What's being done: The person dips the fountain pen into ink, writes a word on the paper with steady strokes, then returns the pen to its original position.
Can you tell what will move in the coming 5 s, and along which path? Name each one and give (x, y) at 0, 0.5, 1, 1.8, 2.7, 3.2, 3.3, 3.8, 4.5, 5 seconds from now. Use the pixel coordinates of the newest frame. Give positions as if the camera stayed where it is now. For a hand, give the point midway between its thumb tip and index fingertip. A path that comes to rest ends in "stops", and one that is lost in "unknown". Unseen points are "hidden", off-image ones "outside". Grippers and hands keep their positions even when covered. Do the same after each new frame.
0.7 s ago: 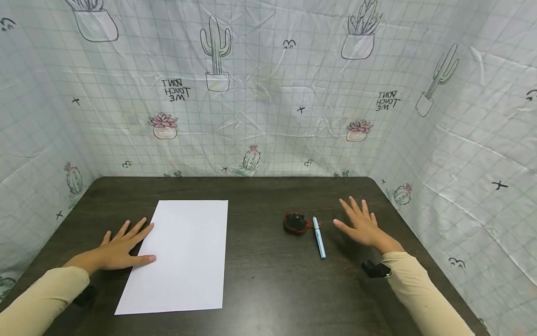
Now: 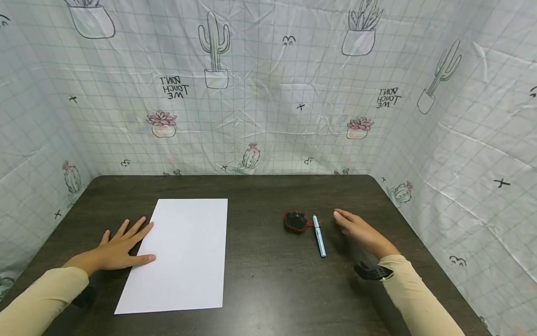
light blue fountain pen: (319, 236) (319, 236) (319, 236) (320, 236) (324, 217) (331, 214) (331, 215) (323, 215) (315, 213) (316, 212)
right hand: (343, 211) (335, 222) (326, 227) (325, 228) (323, 212) (324, 211) (323, 213) (316, 218) (310, 219) (311, 218)

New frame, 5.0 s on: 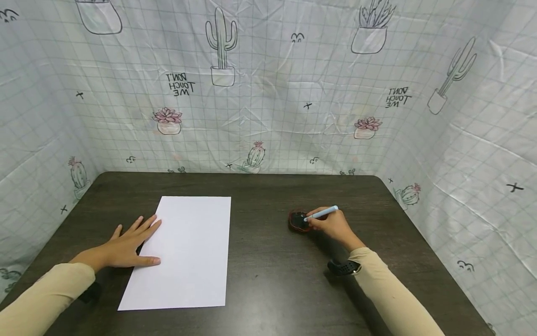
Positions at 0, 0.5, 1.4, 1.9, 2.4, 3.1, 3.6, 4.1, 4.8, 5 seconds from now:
light blue fountain pen: (321, 213) (319, 216) (319, 215) (321, 215) (319, 214) (287, 206) (237, 207) (202, 214) (192, 219) (192, 219)
right hand: (316, 218) (314, 221) (314, 221) (317, 218) (315, 219) (281, 210) (233, 211) (201, 218) (194, 223) (194, 223)

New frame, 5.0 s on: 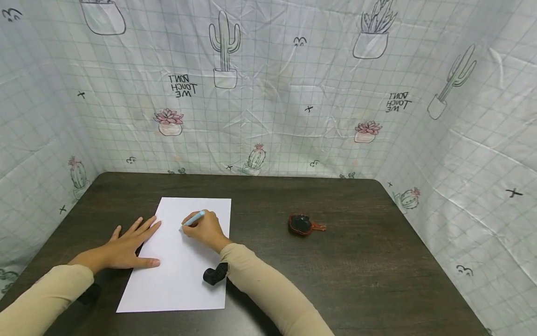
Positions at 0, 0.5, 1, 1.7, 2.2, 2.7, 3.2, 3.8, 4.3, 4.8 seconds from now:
light blue fountain pen: (192, 220) (193, 220) (194, 220) (203, 221) (211, 221) (218, 221) (219, 221) (211, 214) (206, 214) (206, 215)
right hand: (195, 225) (194, 225) (195, 226) (205, 225) (213, 226) (219, 225) (219, 226) (211, 217) stops

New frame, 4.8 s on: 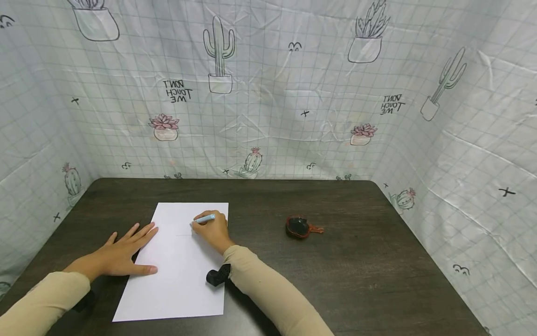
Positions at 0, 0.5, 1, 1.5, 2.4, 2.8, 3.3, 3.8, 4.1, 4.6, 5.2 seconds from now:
light blue fountain pen: (203, 219) (204, 222) (204, 222) (203, 223) (200, 233) (197, 238) (189, 247) (186, 249) (192, 243) (203, 234) (200, 236)
left hand: (169, 246) (169, 245) (175, 245) (183, 250) (184, 251) unknown
right hand: (205, 221) (205, 224) (205, 225) (205, 224) (202, 235) (199, 240) (191, 249) (185, 252) (191, 245) (203, 237) (201, 239)

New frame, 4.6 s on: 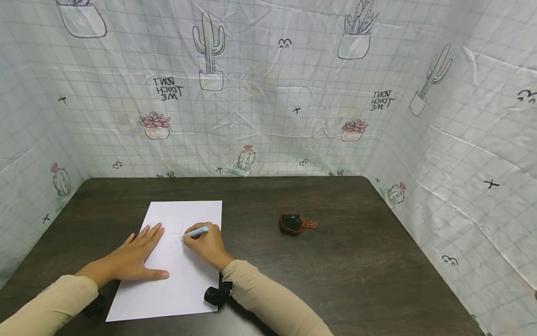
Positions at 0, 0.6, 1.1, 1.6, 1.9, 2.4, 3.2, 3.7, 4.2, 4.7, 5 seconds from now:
light blue fountain pen: (196, 232) (193, 234) (195, 237) (200, 242) (204, 244) (208, 246) (218, 220) (261, 196) (304, 201) (324, 211) (325, 220)
right hand: (196, 236) (195, 237) (197, 240) (202, 245) (205, 247) (208, 250) (212, 221) (256, 193) (299, 195) (323, 204) (331, 207)

